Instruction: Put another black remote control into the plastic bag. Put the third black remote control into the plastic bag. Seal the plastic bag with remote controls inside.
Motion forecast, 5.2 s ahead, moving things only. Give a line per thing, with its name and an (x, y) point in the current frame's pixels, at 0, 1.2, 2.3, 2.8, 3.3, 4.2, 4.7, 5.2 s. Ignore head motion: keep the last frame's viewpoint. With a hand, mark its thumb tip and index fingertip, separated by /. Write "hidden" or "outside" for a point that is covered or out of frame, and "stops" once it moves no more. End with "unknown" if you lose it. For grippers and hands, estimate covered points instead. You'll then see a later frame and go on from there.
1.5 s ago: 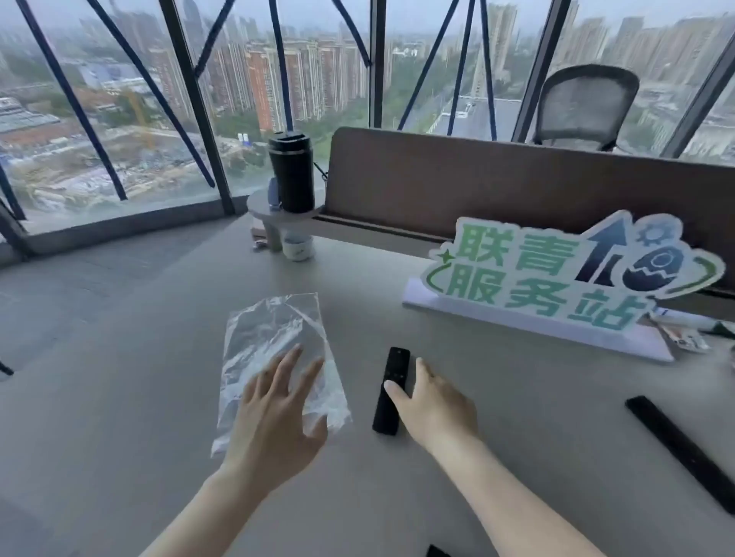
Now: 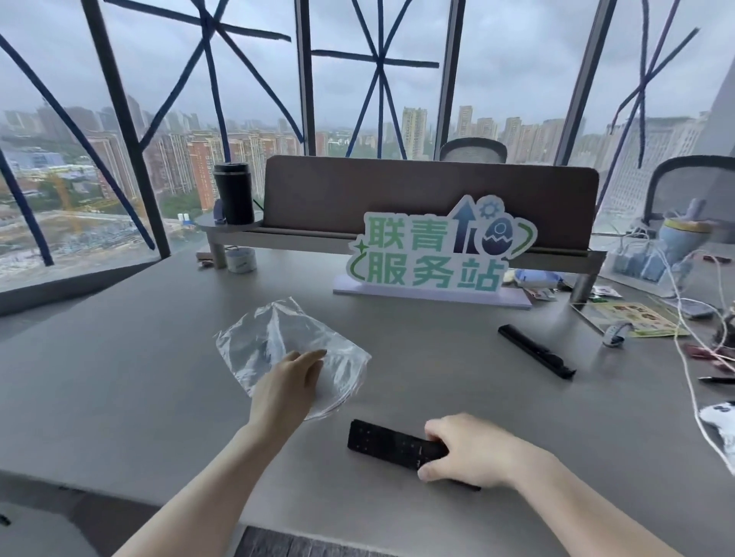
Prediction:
clear plastic zip bag: (294, 356) (334, 362) (324, 373) (362, 324) (408, 375) (450, 355) (448, 349) (434, 349)
black remote control: (276, 347) (276, 347) (276, 347) (327, 367) hidden hidden hidden hidden
black remote control: (408, 451) (342, 359) (342, 359) (355, 365) hidden hidden hidden hidden
long black remote control: (536, 350) (528, 349) (348, 396) (383, 375) (421, 442) (435, 429) (428, 423) (419, 423)
left hand: (318, 360)/(327, 349) (366, 352)/(369, 360) (310, 421)/(327, 382) (294, 233)/(285, 228) (321, 268)/(320, 268) (407, 237)/(399, 240) (401, 236)/(396, 243) (377, 233)/(376, 243)
right hand: (418, 474)/(440, 459) (531, 365)/(537, 375) (400, 363)/(393, 366) (423, 231)/(416, 226) (473, 249)/(487, 266) (413, 240)/(418, 248) (406, 234)/(410, 243) (412, 231)/(420, 250)

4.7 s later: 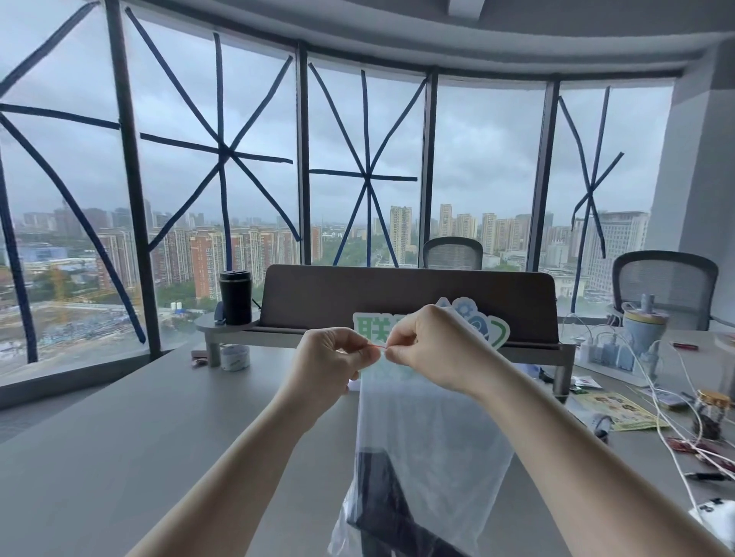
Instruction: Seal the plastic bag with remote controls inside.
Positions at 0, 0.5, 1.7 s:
clear plastic zip bag: (423, 454) (412, 453) (312, 421)
long black remote control: (408, 532) (401, 533) (308, 490)
left hand: (379, 351)/(375, 358) (360, 347)/(359, 356) (259, 333)/(261, 334)
right hand: (383, 349)/(387, 356) (388, 346)/(396, 361) (362, 327)/(379, 341)

